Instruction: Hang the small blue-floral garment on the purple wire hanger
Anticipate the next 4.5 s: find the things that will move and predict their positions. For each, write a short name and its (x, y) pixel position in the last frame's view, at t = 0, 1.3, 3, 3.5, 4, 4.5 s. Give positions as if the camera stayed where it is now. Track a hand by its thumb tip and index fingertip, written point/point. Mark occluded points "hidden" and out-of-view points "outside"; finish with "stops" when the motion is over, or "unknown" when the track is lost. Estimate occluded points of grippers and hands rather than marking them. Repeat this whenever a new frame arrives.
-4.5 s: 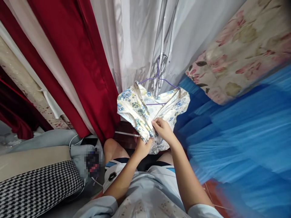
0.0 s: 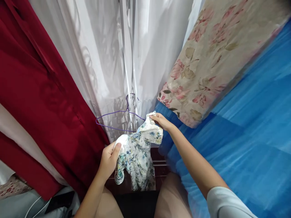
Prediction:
small white garment with blue floral print: (139, 151) (136, 155) (133, 161) (134, 157) (130, 158) (149, 156)
purple wire hanger: (125, 117) (128, 115) (137, 117) stops
left hand: (119, 145)/(121, 151) (111, 121)/(109, 123) (105, 163)/(102, 152) (126, 180)/(126, 177) (116, 178)/(114, 175) (140, 177)/(140, 177)
right hand: (149, 118)/(149, 119) (164, 123)/(166, 128) (164, 128)/(160, 133) (149, 169)/(148, 165) (142, 166)/(144, 177) (141, 180)/(143, 189)

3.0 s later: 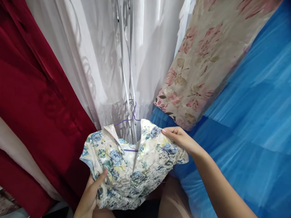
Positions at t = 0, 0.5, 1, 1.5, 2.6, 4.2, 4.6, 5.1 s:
small white garment with blue floral print: (134, 167) (135, 163) (130, 164) (149, 160) (148, 183) (158, 151) (156, 154) (174, 217)
left hand: (105, 171)/(101, 160) (127, 188)/(127, 185) (117, 187)/(114, 184) (141, 184)/(142, 183) (130, 164)/(131, 155) (119, 148)/(119, 149) (135, 165)/(137, 165) (163, 179)/(158, 168)
right hand: (163, 132)/(159, 137) (150, 174)/(149, 170) (143, 172)/(145, 183) (143, 187)/(145, 196) (146, 143)/(146, 148) (160, 161)/(163, 167) (162, 178)/(164, 183) (158, 177)/(159, 182)

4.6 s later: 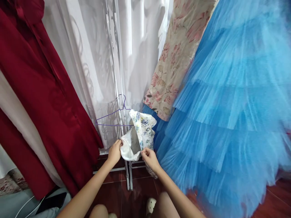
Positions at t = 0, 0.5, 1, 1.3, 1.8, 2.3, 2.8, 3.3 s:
small white garment with blue floral print: (140, 136) (143, 166) (138, 168) (136, 161) (128, 147) (122, 144) (129, 142) (134, 147)
purple wire hanger: (122, 114) (122, 114) (122, 114) (122, 114) (122, 114) (122, 114) (124, 112) (129, 112)
left hand: (123, 145)/(125, 145) (138, 144)/(136, 140) (130, 159)/(132, 158) (131, 154)/(134, 152) (101, 137)/(104, 137) (105, 118)/(109, 118) (105, 119)/(107, 119) (102, 124)/(101, 128)
right hand: (142, 152)/(144, 156) (135, 145)/(137, 149) (135, 138)/(135, 139) (130, 141)/(130, 143) (139, 122)/(140, 124) (135, 126)/(136, 129) (147, 119)/(153, 122) unknown

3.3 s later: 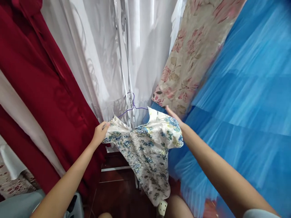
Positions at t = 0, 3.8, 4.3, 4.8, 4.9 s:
small white garment with blue floral print: (146, 151) (107, 29) (108, 70) (105, 66) (104, 68)

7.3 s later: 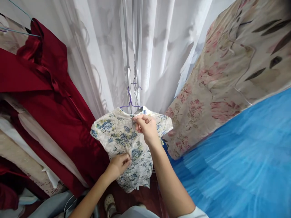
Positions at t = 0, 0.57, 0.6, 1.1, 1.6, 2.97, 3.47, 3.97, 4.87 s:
small white garment with blue floral print: (131, 144) (131, 136) (131, 136) (140, 140) (149, 146) (157, 172) (169, 156) (129, 149) (119, 141)
left hand: (130, 160)/(130, 163) (118, 112)/(121, 113) (113, 111)/(115, 111) (108, 135)/(109, 134) (131, 144)/(133, 148) unknown
right hand: (135, 119)/(134, 123) (134, 125)/(136, 131) (134, 127)/(136, 132) (137, 147)/(139, 149) (145, 159)/(146, 160) (155, 151)/(153, 155) (178, 127)/(175, 127) (149, 117)/(149, 121) (151, 119)/(151, 118)

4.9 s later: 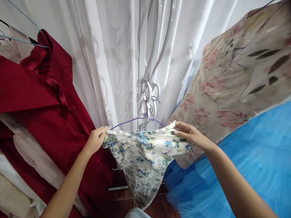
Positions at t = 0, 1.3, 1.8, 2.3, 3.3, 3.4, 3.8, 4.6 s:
small white garment with blue floral print: (143, 159) outside (166, 206) (167, 171) (146, 162) (146, 163) (152, 158) (153, 159)
purple wire hanger: (145, 121) (128, 182) (160, 161) (171, 120) (156, 122) stops
left hand: (106, 132)/(110, 134) (141, 144)/(144, 156) (202, 151)/(204, 153) (116, 147)/(128, 143) (130, 174)/(126, 170) (129, 175)/(124, 170) (152, 176)/(150, 169) (152, 159)/(154, 155)
right hand: (175, 133)/(172, 130) (179, 172)/(169, 158) (199, 162)/(192, 166) (221, 139)/(210, 143) (156, 159)/(159, 167) (158, 160)/(160, 168) (155, 168)/(155, 178) (161, 134)/(157, 139)

